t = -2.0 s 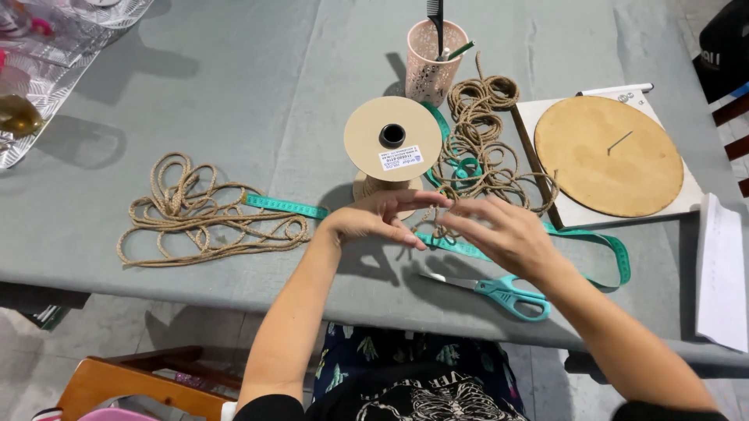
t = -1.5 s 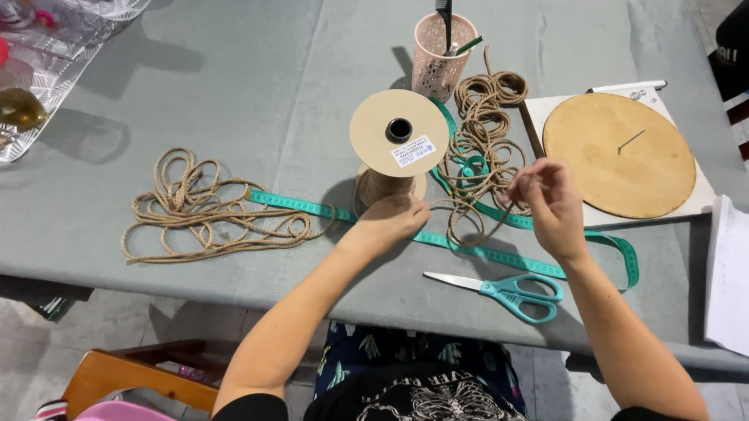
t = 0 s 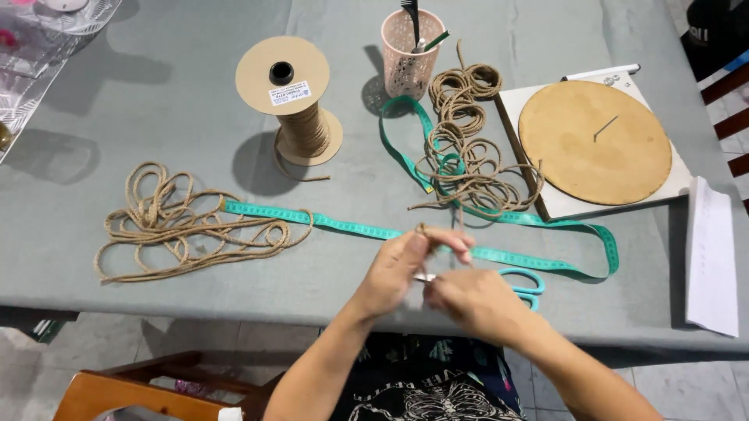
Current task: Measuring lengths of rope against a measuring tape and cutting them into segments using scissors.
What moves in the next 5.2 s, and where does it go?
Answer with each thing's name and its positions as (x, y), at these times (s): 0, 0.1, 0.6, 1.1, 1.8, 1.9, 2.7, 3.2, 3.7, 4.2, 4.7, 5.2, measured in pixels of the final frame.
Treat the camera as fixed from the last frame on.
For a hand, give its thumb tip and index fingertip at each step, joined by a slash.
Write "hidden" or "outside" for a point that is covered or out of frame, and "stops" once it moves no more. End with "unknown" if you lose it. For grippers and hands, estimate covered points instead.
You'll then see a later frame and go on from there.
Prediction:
cut length of brown rope: (456, 210) (452, 216) (433, 236) (428, 226) (363, 168) (383, 169) (448, 214) (454, 235) (452, 237) (455, 134) (416, 114) (416, 114)
cut length of brown rope: (489, 181) (489, 181) (489, 181) (489, 181) (489, 181) (489, 181) (489, 181) (489, 181) (489, 181) (489, 181) (433, 230) (441, 248)
left hand: (431, 240)/(458, 258) (444, 254)/(454, 274) (409, 247)/(443, 279) (426, 222)/(436, 245) (371, 172)/(402, 161) (403, 188)/(400, 188) (441, 205)/(450, 244) (451, 217)/(457, 246) (456, 211)/(431, 256) (389, 187)/(398, 180) (391, 299)/(393, 296) (407, 317)/(432, 307)
right hand: (441, 287)/(440, 286) (460, 276)/(467, 276) (440, 278)/(443, 283) (443, 244)/(448, 246) (421, 250)/(430, 253) (438, 237)/(439, 242) (462, 217)/(458, 215) (433, 263)/(429, 186) (448, 248)/(448, 229) (460, 105)/(452, 120) (426, 173)/(426, 162) (420, 324)/(429, 317)

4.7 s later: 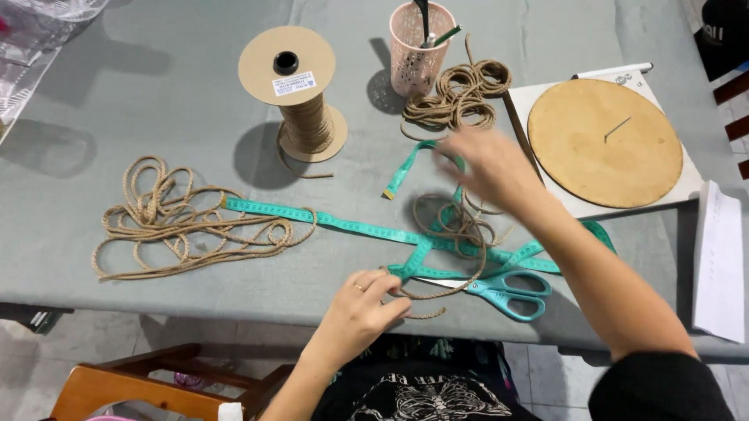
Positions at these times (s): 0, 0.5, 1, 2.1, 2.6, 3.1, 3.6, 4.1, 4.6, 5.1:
cut length of brown rope: (454, 240) (461, 258) (443, 268) (475, 226) (449, 233) (399, 178) (473, 271) (472, 246) (454, 210) (467, 95)
left hand: (402, 304)/(403, 301) (418, 323)/(443, 312) (412, 231)/(415, 243) (466, 226)/(467, 243) (416, 214)/(450, 237) (383, 180)/(425, 182) (460, 240)/(480, 268) (466, 225)/(455, 274) (468, 205)/(437, 219) (398, 240)/(392, 222)
right hand: (439, 174)/(439, 162) (431, 330)/(440, 323) (433, 276)/(423, 275) (476, 237)/(471, 237) (459, 226)/(455, 229) (446, 274)/(441, 271) (484, 233)/(477, 235) (483, 228)/(466, 206) (451, 224)/(446, 193) (475, 96)/(486, 66)

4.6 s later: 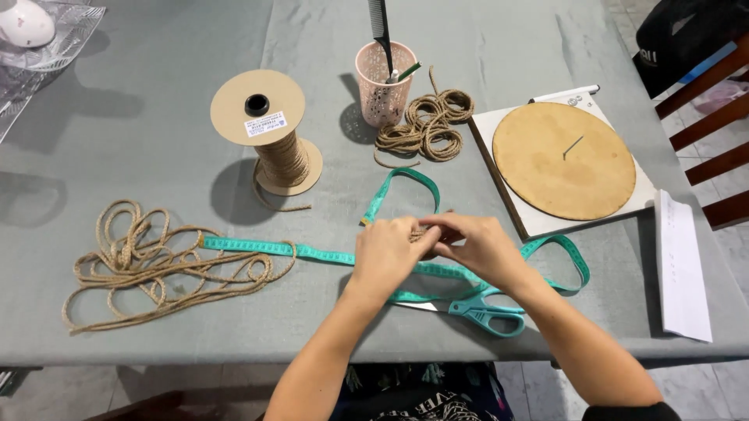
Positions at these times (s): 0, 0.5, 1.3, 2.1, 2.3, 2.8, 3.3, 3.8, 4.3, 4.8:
teal-handled scissors: (470, 309) (470, 309) (470, 309) (470, 309) (470, 309) (463, 307) (510, 326) (540, 200) (537, 208) (536, 208)
cut length of brown rope: (426, 236) (432, 125) (429, 132) stops
white board with round tan disc: (563, 160) (563, 160) (559, 142) (554, 113) stops
loose strand of spool rope: (282, 209) (282, 209) (282, 209) (282, 209) (282, 209) (282, 209) (282, 209) (282, 209) (298, 207) (295, 197)
left hand: (440, 230)/(413, 244) (376, 268)/(370, 250) (350, 292)/(349, 278) (339, 284)/(344, 282) (340, 286)/(344, 297) (381, 316)/(366, 283) (381, 308)/(370, 281) (315, 267)/(308, 254) (282, 210)/(287, 201) (295, 198)/(289, 196)
right hand: (427, 248)/(419, 220) (441, 125)/(449, 96) (568, 120)/(556, 129) (619, 109)/(618, 116) (540, 292)/(537, 299) (472, 326)/(476, 304) (531, 348)/(513, 307) (548, 213)/(545, 190) (531, 206)/(530, 178) (358, 206)/(345, 190)

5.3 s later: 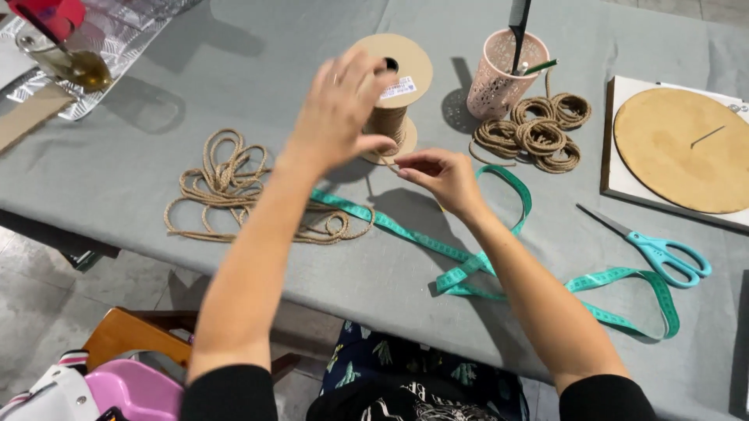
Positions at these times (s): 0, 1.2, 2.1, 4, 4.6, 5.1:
cardboard spool of rope: (389, 102) (383, 109) (402, 116) (328, 105) (237, 82) (381, 87)
loose strand of spool rope: (392, 167) (527, 279) (459, 251) hidden hidden (494, 285)
left hand: (390, 144)/(389, 88) (388, 125)/(384, 67) (389, 122)/(381, 72) (272, 67)/(292, 63) (171, 46)/(203, 35) (325, 33)/(314, 38)
right hand: (399, 177)/(399, 166) (748, 312)/(737, 306) (479, 271)/(490, 281) unknown

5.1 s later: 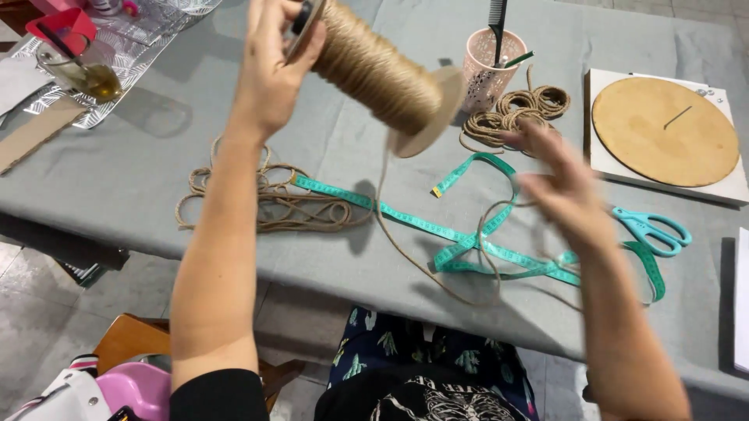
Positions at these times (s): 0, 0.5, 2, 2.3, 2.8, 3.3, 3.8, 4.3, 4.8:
cardboard spool of rope: (372, 70) (390, 126) (358, 78) stops
teal measuring tape: (473, 242) (473, 242) (473, 242) (473, 242) (473, 242) (473, 242) (473, 242) (475, 231) (496, 226)
loose strand of spool rope: (486, 251) (500, 217) (545, 234) (540, 227) (554, 219) (521, 190) (444, 248) (447, 247) (405, 230)
left hand: (321, 23)/(311, 32) (346, 80)/(346, 80) (378, 80)/(344, 41) (466, 164)/(455, 147) (548, 200)/(545, 223) (371, 164)/(361, 186) (439, 218)/(432, 215) (472, 184)/(470, 176) (494, 207)/(501, 190)
right hand: (519, 178)/(523, 121) (534, 146)/(513, 155) (577, 190)/(568, 178) (570, 198)/(558, 193) (593, 192)/(580, 186) (698, 212)/(697, 217) (481, 208)/(476, 203) (524, 186)/(520, 179) (493, 203)/(496, 200)

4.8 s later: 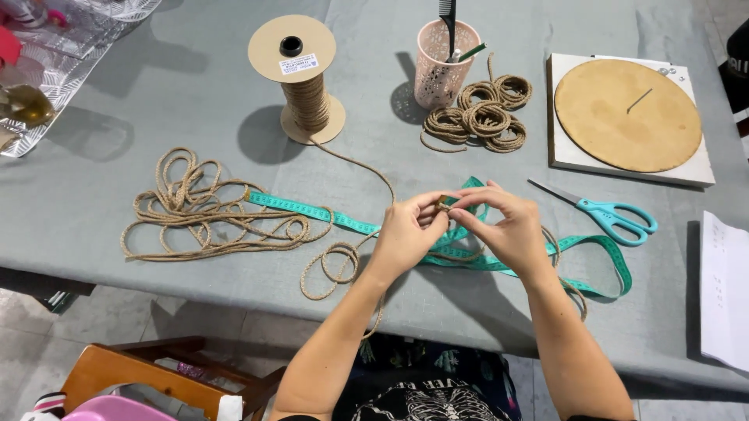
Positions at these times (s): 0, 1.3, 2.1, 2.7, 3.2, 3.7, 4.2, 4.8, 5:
teal measuring tape: (456, 234) (433, 177) (422, 237) (403, 169) (419, 179) (431, 212) (488, 208) (480, 196) (471, 174)
loose strand of spool rope: (363, 246) (385, 226) (369, 244) (373, 233) (385, 232) (385, 233) (416, 334) (394, 239) (389, 230)
left hand: (452, 215)/(459, 196) (232, 139)/(251, 140) (368, 126)/(386, 138) (190, 121)/(204, 123) (57, 168)/(68, 154) (146, 167)/(104, 139) (483, 195)/(463, 219) (395, 166)/(369, 190) (341, 131)/(327, 164)
right hand: (450, 212)/(453, 209) (525, 199)/(528, 196) (452, 164)/(421, 124) (504, 175)/(500, 203) (584, 175)/(593, 201) (515, 194)/(517, 213) (487, 195)/(489, 215) (559, 225)/(551, 251) (591, 220)/(578, 221)

